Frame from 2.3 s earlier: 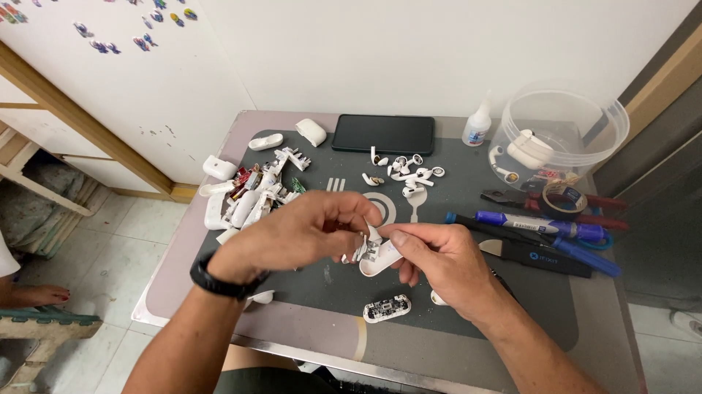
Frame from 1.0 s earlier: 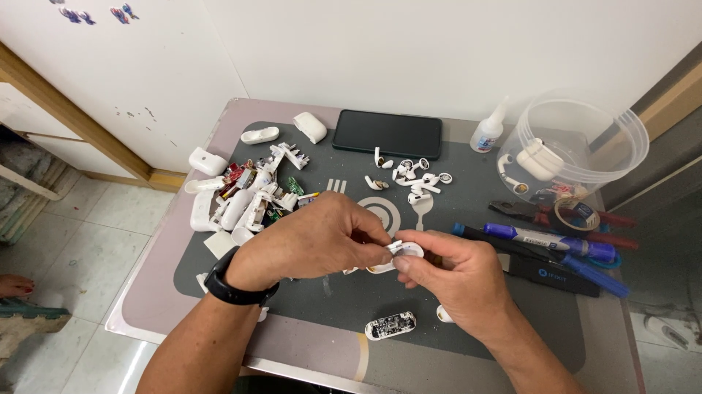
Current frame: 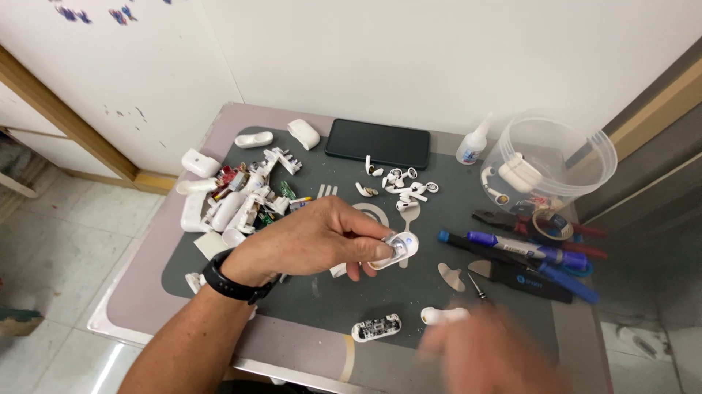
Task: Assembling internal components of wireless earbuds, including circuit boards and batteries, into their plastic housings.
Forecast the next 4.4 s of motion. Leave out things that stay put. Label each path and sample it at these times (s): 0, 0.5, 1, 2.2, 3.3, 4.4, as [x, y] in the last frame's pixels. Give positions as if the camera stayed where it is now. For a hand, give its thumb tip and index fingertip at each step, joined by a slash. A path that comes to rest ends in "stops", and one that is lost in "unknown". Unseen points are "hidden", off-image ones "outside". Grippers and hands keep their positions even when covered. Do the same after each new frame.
white earbud case lid with metal hinge: [395, 250] [396, 241] [397, 233] [406, 221] [408, 213] [411, 216]
left hand: [390, 252]/[403, 257] [389, 248]/[406, 241] [386, 243]/[404, 223] [390, 218]/[403, 219] [393, 216]/[404, 207] [391, 215]/[405, 208]

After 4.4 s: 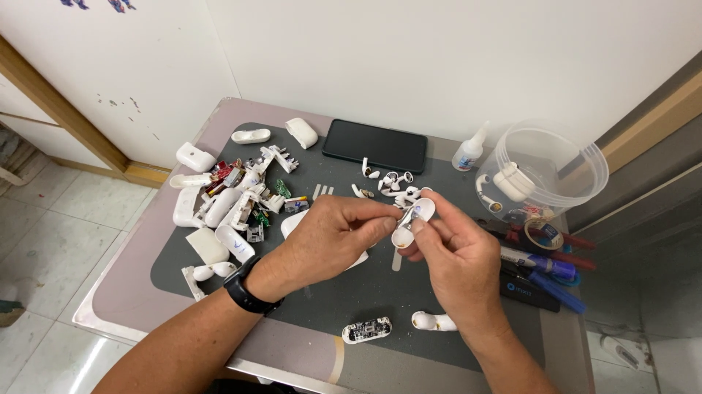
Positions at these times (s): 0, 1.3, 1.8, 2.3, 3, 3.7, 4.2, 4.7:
right hand: [419, 228]/[425, 192] [407, 236]/[413, 201] [408, 233]/[418, 197] [416, 225]/[421, 193] [413, 229]/[413, 204] [430, 220]/[415, 207] [434, 222]/[427, 211] [427, 225]/[423, 211]

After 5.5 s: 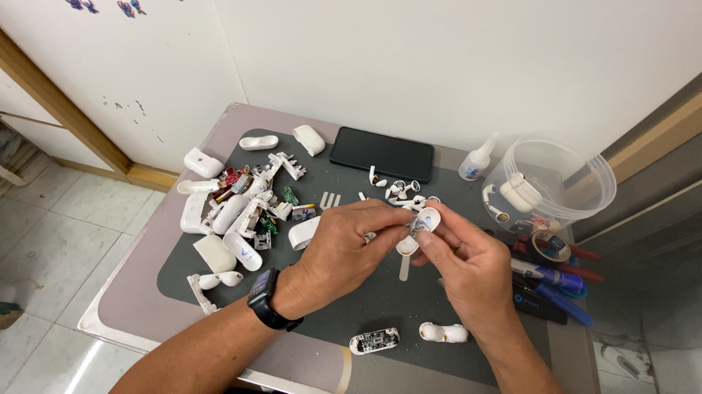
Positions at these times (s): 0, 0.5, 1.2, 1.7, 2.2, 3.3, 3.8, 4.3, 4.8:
left hand: [406, 229]/[416, 216] [404, 227]/[415, 208] [400, 237]/[417, 229] [408, 242]/[416, 234] [419, 243]/[428, 225] [411, 237]/[414, 242] [412, 238]/[407, 250] [405, 233]/[404, 247] [403, 233]/[411, 244]
right hand: [422, 238]/[429, 200] [419, 238]/[428, 201] [422, 243]/[418, 207] [421, 245]/[423, 209] [425, 243]/[432, 206] [420, 248]/[412, 214] [418, 242]/[410, 222] [425, 232]/[414, 212] [429, 234]/[416, 212]

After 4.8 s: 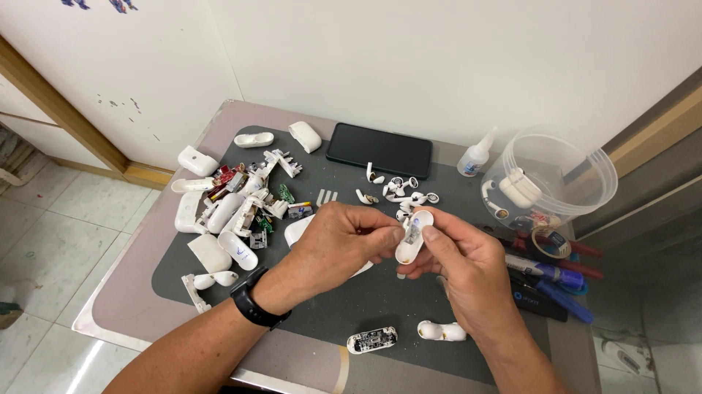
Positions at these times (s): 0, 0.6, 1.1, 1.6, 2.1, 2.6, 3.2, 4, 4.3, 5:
white earbud case lid with metal hinge: [415, 236] [424, 236] [420, 234] [454, 206] [457, 204] [450, 207] [446, 208] [441, 207] [444, 206] [438, 205]
white molded inner lid liner: [441, 331] [441, 331] [441, 331] [441, 331] [441, 309] [433, 264] [407, 197] [407, 200] [414, 203] [430, 210]
left hand: [400, 232]/[408, 242] [431, 268]/[439, 245] [404, 236]/[412, 226] [444, 344]/[453, 323] [415, 308]/[452, 304] [440, 272]/[437, 275] [411, 215]/[382, 226] [411, 214]/[420, 173] [423, 219]/[419, 173] [422, 205]/[416, 205]
right hand: [427, 232]/[414, 210] [431, 228]/[418, 217] [434, 227]/[417, 213] [480, 200]/[465, 186] [482, 199]/[469, 187] [474, 206]/[464, 192] [468, 209]/[467, 190] [462, 208]/[452, 196] [469, 206]/[453, 194] [463, 211]/[445, 197]

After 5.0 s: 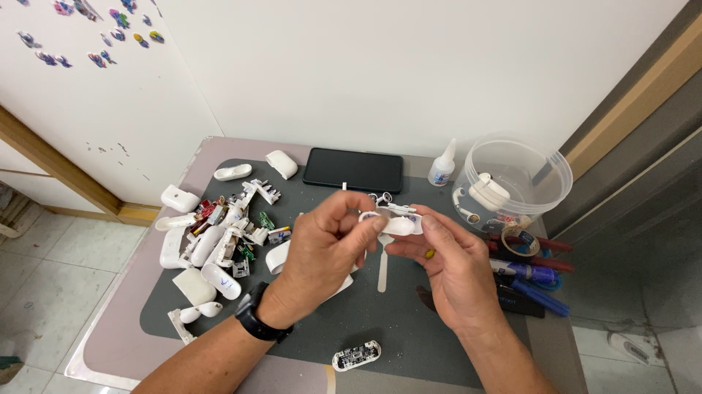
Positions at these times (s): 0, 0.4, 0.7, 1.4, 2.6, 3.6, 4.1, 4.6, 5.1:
white earbud case lid with metal hinge: [404, 218] [400, 221] [395, 227] [393, 232] [392, 230] [397, 228] [397, 230] [390, 233] [389, 235]
left hand: [382, 220]/[376, 220] [383, 220]/[378, 224] [383, 220]/[379, 225] [387, 227]/[395, 233] [387, 233]/[399, 224] [375, 219]/[397, 215] [382, 234]/[401, 215] [391, 240]/[397, 221] [394, 245]/[403, 235]
right hand: [426, 221]/[410, 209] [422, 226]/[400, 212] [413, 231]/[402, 214] [410, 233]/[397, 219] [409, 231]/[400, 219] [423, 225]/[403, 216] [425, 225]/[406, 217] [384, 253]/[397, 221] [414, 235]/[401, 223]

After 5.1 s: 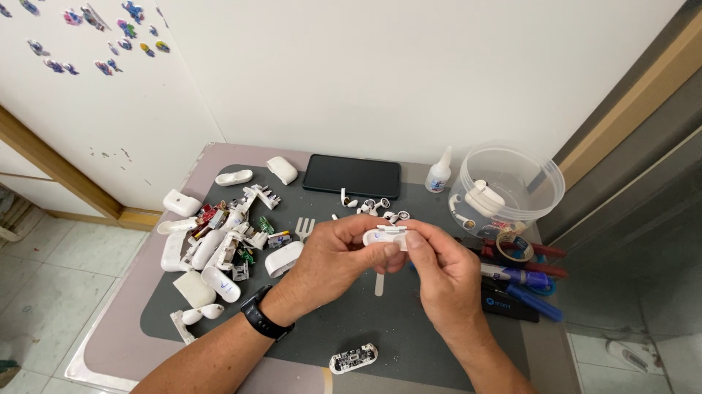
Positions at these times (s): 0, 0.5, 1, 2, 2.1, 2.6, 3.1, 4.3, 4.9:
white earbud case lid with metal hinge: [389, 238] [389, 239] [387, 241] [403, 237] [406, 230] [423, 223] [380, 248] [375, 269] [374, 273]
white molded inner lid liner: [387, 240] [388, 241] [387, 243] [402, 238] [405, 231] [421, 223] [378, 248] hidden hidden
circuit board in oval white holder: [353, 358] [353, 358] [353, 358] [353, 358] [353, 358] [353, 358] [353, 358] [356, 358] [325, 311]
left hand: [394, 247]/[403, 238] [396, 246]/[408, 233] [395, 244]/[401, 220] [322, 189]/[331, 178] [238, 210]/[247, 200] [321, 342]/[331, 333] [318, 340]/[318, 318] [359, 379]/[353, 340] [327, 325]/[327, 304]
right hand: [414, 238]/[401, 226] [413, 237]/[399, 228] [411, 239]/[402, 226] [416, 238]/[414, 228] [417, 232]/[414, 225] [428, 228]/[435, 229] [391, 255]/[387, 239] [375, 282]/[368, 248] [371, 279]/[363, 255]

